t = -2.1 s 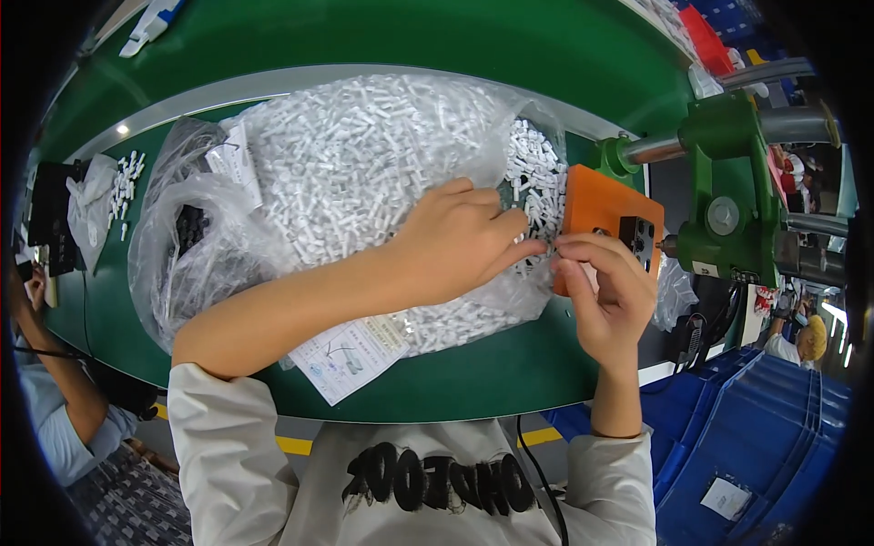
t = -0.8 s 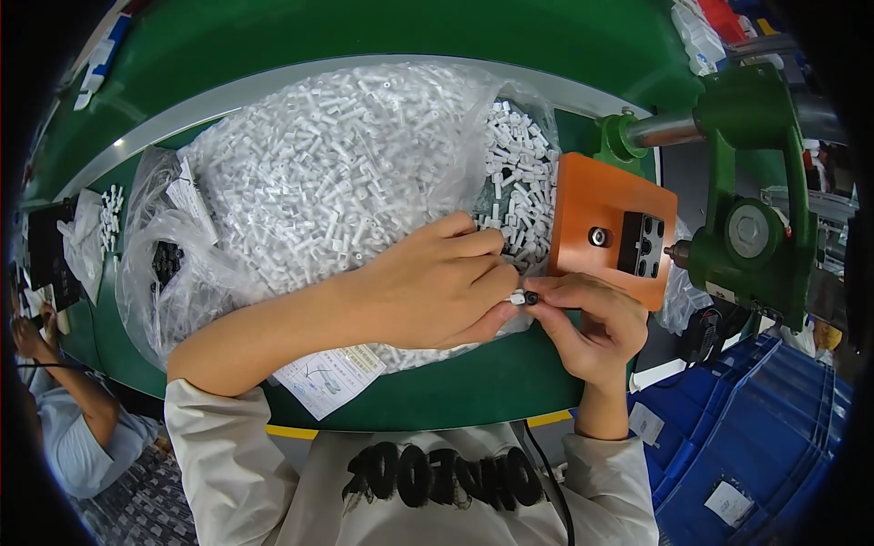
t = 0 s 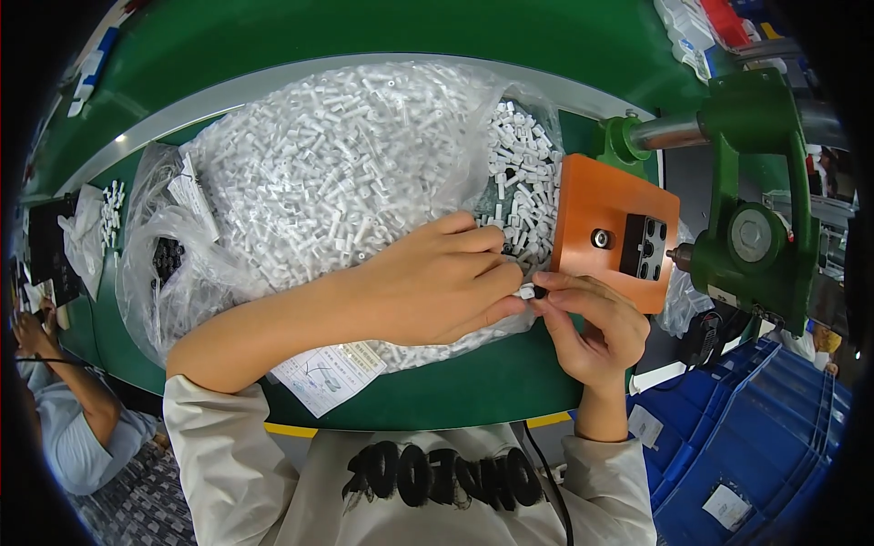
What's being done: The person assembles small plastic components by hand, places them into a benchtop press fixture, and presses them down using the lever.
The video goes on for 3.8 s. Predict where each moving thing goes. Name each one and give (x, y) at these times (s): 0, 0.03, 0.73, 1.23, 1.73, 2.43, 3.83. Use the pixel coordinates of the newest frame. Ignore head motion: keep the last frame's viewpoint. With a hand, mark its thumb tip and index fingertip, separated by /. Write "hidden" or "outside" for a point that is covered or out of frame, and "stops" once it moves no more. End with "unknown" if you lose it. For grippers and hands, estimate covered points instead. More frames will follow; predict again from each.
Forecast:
left hand: (501, 313)/(486, 293) (504, 313)/(487, 293) (506, 311)/(504, 289) (502, 304)/(526, 283) (502, 296)/(517, 276) (507, 299)/(520, 281) (493, 293)/(520, 275)
right hand: (539, 299)/(554, 292) (538, 299)/(553, 292) (531, 312)/(543, 299) (545, 301)/(551, 295) (568, 334)/(580, 320) (574, 338)/(581, 334) (534, 308)/(545, 293)

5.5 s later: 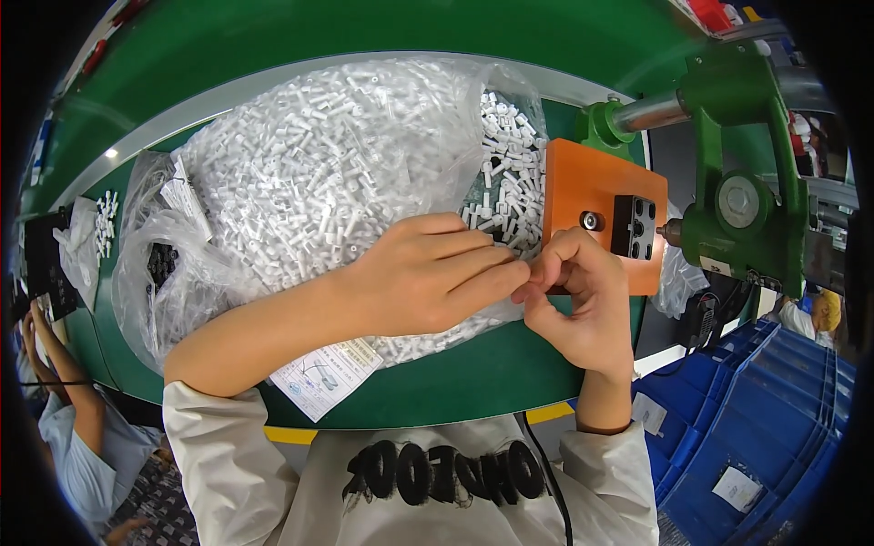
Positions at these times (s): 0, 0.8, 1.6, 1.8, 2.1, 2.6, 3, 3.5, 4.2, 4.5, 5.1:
right hand: (523, 292)/(545, 279) (517, 283)/(532, 271) (522, 286)/(531, 262) (522, 289)/(532, 264) (522, 288)/(533, 266) (525, 286)/(538, 264) (528, 285)/(539, 265) (526, 282)/(538, 264) (526, 277)/(533, 263) (525, 277)/(533, 260) (534, 273)/(539, 257)

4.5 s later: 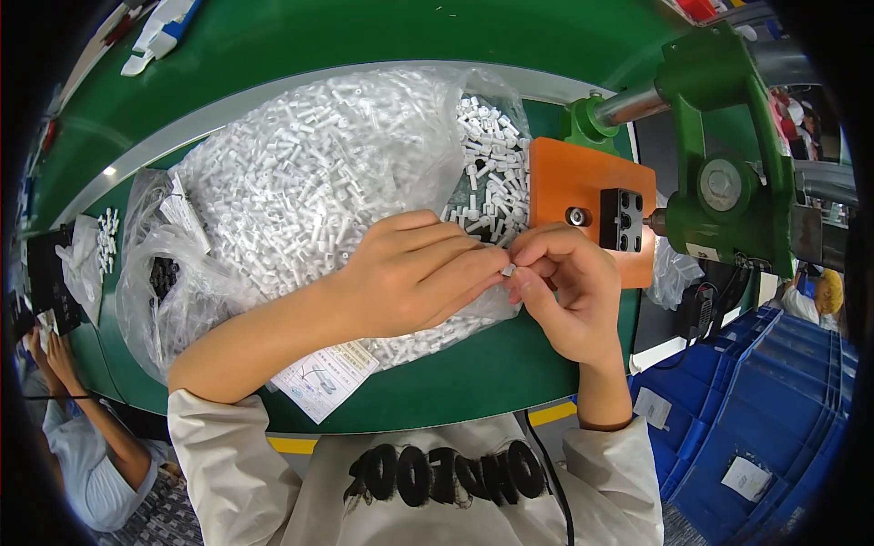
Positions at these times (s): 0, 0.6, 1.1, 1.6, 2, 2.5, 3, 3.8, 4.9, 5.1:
small white plastic sleeve: (508, 270) (507, 266) (508, 265) (509, 264) (502, 249) (486, 228) hidden hidden hidden hidden
left hand: (479, 275)/(490, 257) (479, 272)/(486, 255) (481, 271)/(487, 253) (478, 271)/(486, 256) (480, 250)/(482, 242) (463, 235)/(463, 233) (448, 231)/(443, 236) (440, 208)/(434, 212) (447, 212)/(448, 205) (466, 221)/(472, 210)
right hand: (513, 275)/(520, 258) (521, 270)/(526, 254) (519, 270)/(523, 254) (526, 267)/(530, 250) (571, 274)/(578, 256) (704, 321)/(714, 318) (798, 273)/(814, 230) unknown

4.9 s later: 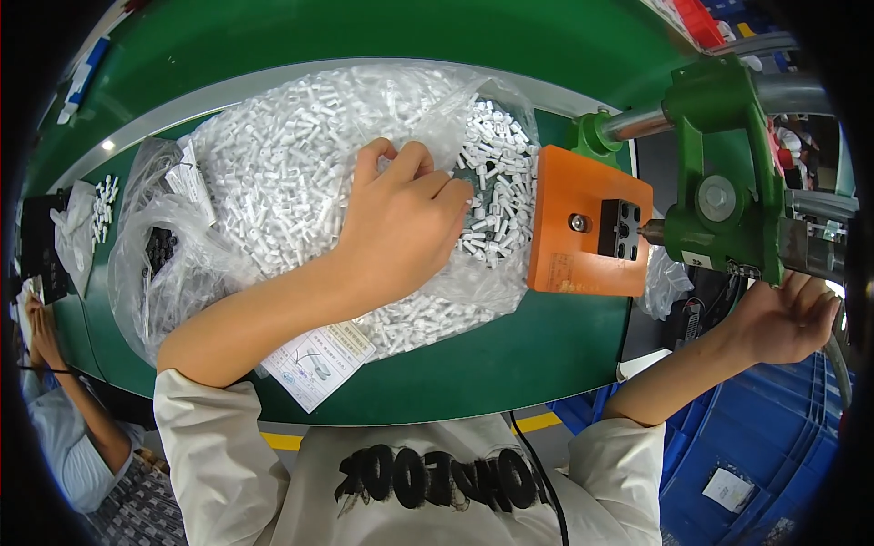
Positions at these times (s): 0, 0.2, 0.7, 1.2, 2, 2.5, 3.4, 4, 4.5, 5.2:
small white plastic sleeve: hidden hidden hidden (625, 231) (626, 225) (614, 227) (618, 226) (594, 253) hidden hidden
metal press lever with red knob: (834, 358) (836, 358) hidden hidden hidden (775, 390) (716, 370) hidden hidden hidden
left hand: (454, 209)/(456, 202) (473, 218)/(480, 208) (600, 233)/(606, 223) (591, 232)/(598, 219) (576, 241)/(600, 220) (543, 236)/(570, 220) (582, 237)/(587, 217) (565, 250)/(548, 242) (88, 230)/(84, 229) (162, 136)/(160, 118)
right hand: (828, 304)/(806, 323) (831, 302)/(805, 320) (833, 303)/(800, 322) (831, 306)/(802, 321) (833, 307)/(800, 322) (793, 340)/(762, 347) (735, 343)/(724, 316) (768, 271)/(784, 236) (604, 336)/(612, 323) (553, 348)/(549, 343)

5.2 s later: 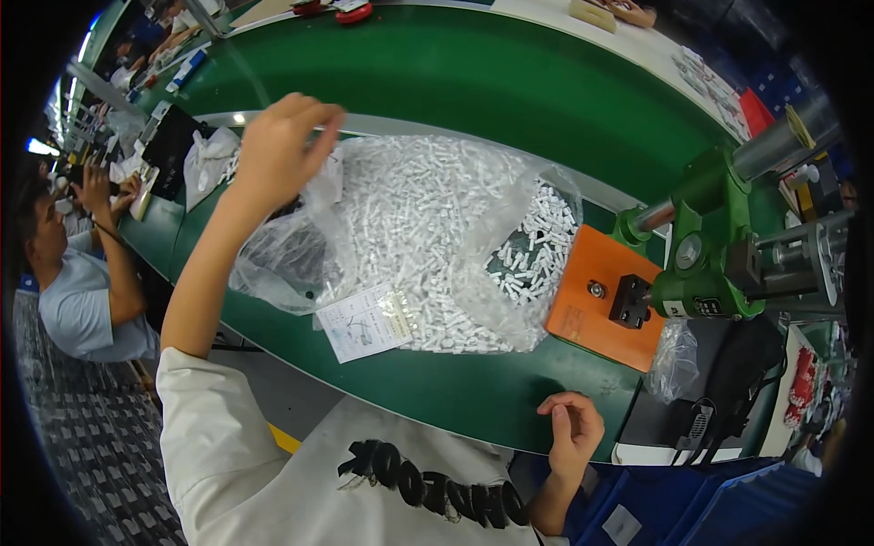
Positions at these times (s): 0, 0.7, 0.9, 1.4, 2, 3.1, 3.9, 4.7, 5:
left hand: (333, 131)/(335, 120) outside/(343, 506) outside/(300, 528) outside/(335, 523) (451, 433)/(493, 435) (561, 260)/(557, 250) (563, 260)/(561, 248) (560, 264)/(561, 252) (557, 265)/(553, 254)
right hand: (557, 405)/(554, 399) outside outside outside outside/(608, 540) (495, 309)/(472, 360) (282, 247)/(286, 247) (281, 225)/(278, 222) (282, 228)/(279, 225)

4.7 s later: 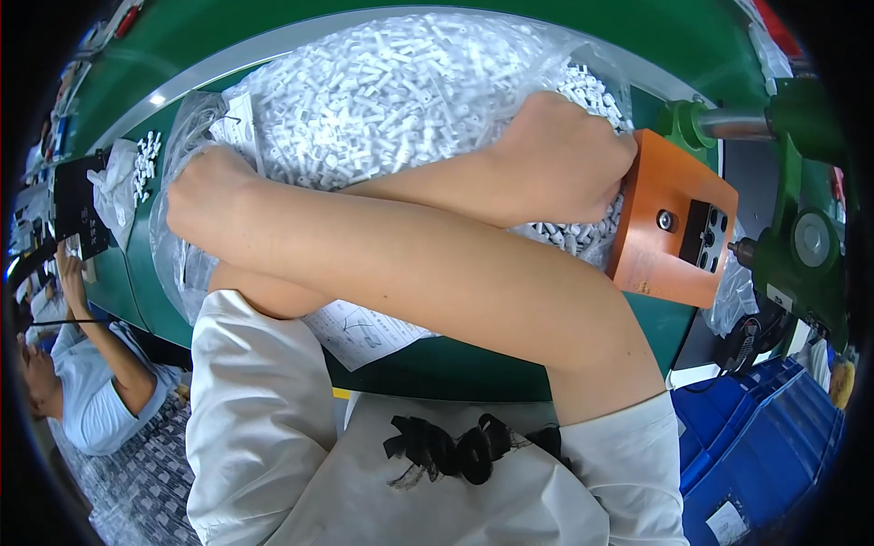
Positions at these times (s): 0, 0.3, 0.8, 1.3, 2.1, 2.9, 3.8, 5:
left hand: (604, 173)/(603, 155) (601, 174)/(594, 159) (606, 171)/(602, 148) (593, 169)/(606, 151) (586, 170)/(602, 151) (575, 172)/(602, 157) (600, 209)/(620, 197) (601, 218)/(585, 209)
right hand: (213, 226)/(209, 221) (216, 228)/(212, 223) (209, 225)/(204, 220) (211, 229)/(205, 220) (497, 243)/(484, 229) (661, 237)/(663, 217) (650, 236)/(652, 208) (657, 226)/(655, 201)

